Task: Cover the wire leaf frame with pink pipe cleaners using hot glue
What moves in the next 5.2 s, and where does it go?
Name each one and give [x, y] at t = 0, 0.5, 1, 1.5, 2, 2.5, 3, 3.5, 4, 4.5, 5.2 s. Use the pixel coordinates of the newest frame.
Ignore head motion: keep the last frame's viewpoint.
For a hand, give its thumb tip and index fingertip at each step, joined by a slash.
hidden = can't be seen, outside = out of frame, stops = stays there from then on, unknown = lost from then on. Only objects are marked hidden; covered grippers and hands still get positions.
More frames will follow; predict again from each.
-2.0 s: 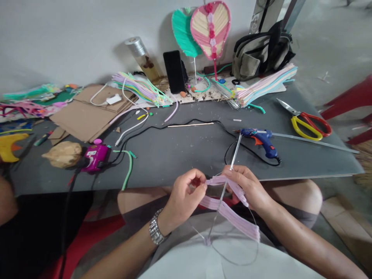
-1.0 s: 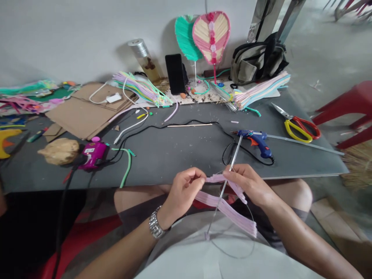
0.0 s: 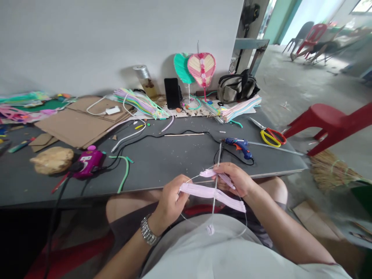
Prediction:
wire leaf frame with pink pipe cleaners: [214, 195] [214, 198] [208, 198] [200, 162] stops
left hand: [188, 186]/[190, 192] [192, 186]/[190, 195] [201, 174]/[208, 173] [196, 163]/[203, 173] [200, 181]/[198, 181] [200, 182]/[202, 184] [194, 175]/[201, 183] [207, 183]/[207, 186] [205, 180]/[203, 182] stops
right hand: [213, 170]/[215, 179] [213, 172]/[214, 182] [222, 154]/[207, 183] [208, 176]/[206, 178] [205, 178]/[198, 179] [204, 180]/[197, 181] [210, 178]/[204, 183] [213, 179]/[208, 187] [216, 177]/[209, 179] [219, 169]/[215, 172] [206, 174]/[208, 178]

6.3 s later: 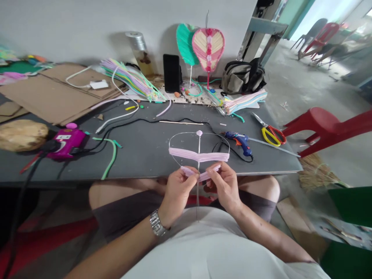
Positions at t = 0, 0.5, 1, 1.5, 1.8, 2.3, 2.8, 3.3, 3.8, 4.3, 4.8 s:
wire leaf frame with pink pipe cleaners: [199, 158] [198, 158] [199, 156] [198, 159] [197, 159] [177, 150] [170, 165] stops
left hand: [199, 175]/[197, 177] [197, 176]/[198, 181] [199, 173]/[198, 180] [197, 176]/[194, 183] [196, 176]/[194, 185] [191, 164]/[190, 162] [184, 188]/[188, 183] [169, 170]/[175, 173] [179, 179]/[181, 173] [182, 174]/[185, 171] [182, 172]/[186, 172]
right hand: [208, 168]/[210, 174] [206, 168]/[209, 174] [206, 168]/[209, 172] [205, 171]/[207, 174] [202, 174]/[205, 180] [193, 167]/[193, 174] [189, 172]/[186, 171] [191, 173]/[186, 172] [194, 174]/[188, 174] [191, 177]/[187, 177] [186, 183]/[184, 186]

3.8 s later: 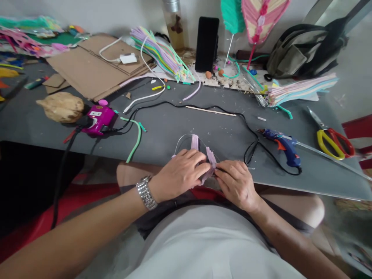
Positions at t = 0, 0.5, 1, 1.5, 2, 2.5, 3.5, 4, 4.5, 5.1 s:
left hand: [201, 177]/[205, 171] [206, 173]/[210, 170] [207, 172]/[211, 171] [207, 173]/[210, 171] [207, 171]/[211, 172] [207, 172]/[214, 169] [208, 174]/[213, 172] [207, 175]/[208, 173] [212, 172]/[216, 171] [215, 174]/[219, 174]
right hand: [220, 176]/[213, 174] [215, 178]/[211, 177] [209, 185]/[207, 187] [205, 193]/[199, 192] [210, 186]/[209, 188] [204, 182]/[207, 189] [212, 183]/[212, 190] [212, 180]/[211, 183] [223, 178]/[223, 171] [224, 177]/[222, 171]

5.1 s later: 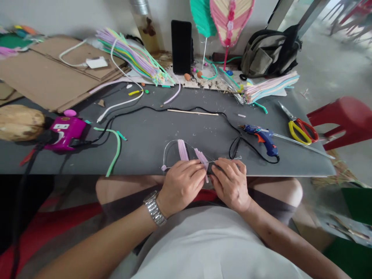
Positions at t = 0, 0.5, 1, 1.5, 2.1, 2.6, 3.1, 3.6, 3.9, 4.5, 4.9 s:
blue hot glue gun: [262, 136] [262, 136] [263, 137] [282, 140] [243, 158] [244, 164] [231, 170] [234, 171] [232, 171] [227, 172] [226, 174]
left hand: [203, 173]/[208, 173] [203, 174]/[208, 174] [202, 176]/[207, 177] [197, 176]/[205, 179] [198, 173]/[204, 173] [192, 161]/[199, 162] [195, 160]/[198, 163] [195, 158]/[196, 163] stops
right hand: [213, 175]/[211, 170] [215, 175]/[211, 170] [264, 140]/[270, 147] [272, 154]/[266, 152] [235, 173]/[230, 171] [233, 177]/[231, 177] [226, 179]/[234, 183] [228, 180]/[239, 183] [228, 180]/[237, 182] [225, 178]/[232, 182] [226, 179]/[232, 182]

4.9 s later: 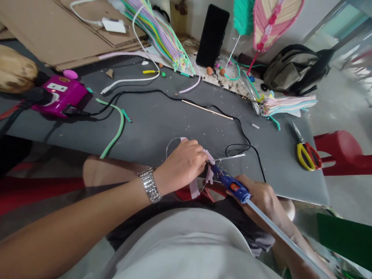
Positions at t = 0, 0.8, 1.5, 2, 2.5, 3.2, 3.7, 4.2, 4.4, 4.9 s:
blue hot glue gun: [232, 184] [230, 187] [230, 187] [230, 187] [252, 179] [239, 166] [232, 165] [230, 160] stops
right hand: [232, 190]/[235, 193] [234, 189]/[238, 197] [233, 190]/[241, 199] [233, 190]/[240, 199] [239, 186]/[242, 189] [223, 174]/[220, 169] [218, 173]/[217, 169] [219, 167]/[217, 164] [218, 167]/[216, 164] [219, 166]/[216, 161]

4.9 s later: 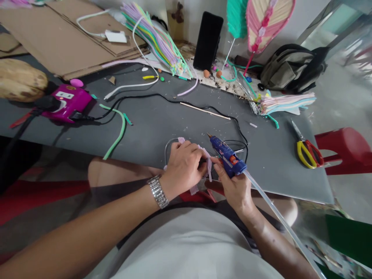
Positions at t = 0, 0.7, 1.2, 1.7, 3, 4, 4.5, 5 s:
blue hot glue gun: [229, 157] [228, 156] [232, 153] [227, 152] [228, 151] [218, 152] [234, 148] [247, 152]
left hand: [206, 162]/[206, 161] [202, 158]/[205, 159] [201, 158]/[202, 156] [201, 158]/[201, 157] [205, 166]/[200, 168] [202, 164]/[200, 167] [192, 169]/[190, 174] [196, 200]/[197, 206]
right hand: [216, 165]/[214, 160] [216, 164]/[214, 160] [217, 161]/[214, 157] [214, 160]/[215, 160] [215, 158]/[215, 157] [212, 158]/[216, 154] [221, 157]/[217, 154] [233, 161]/[228, 154]

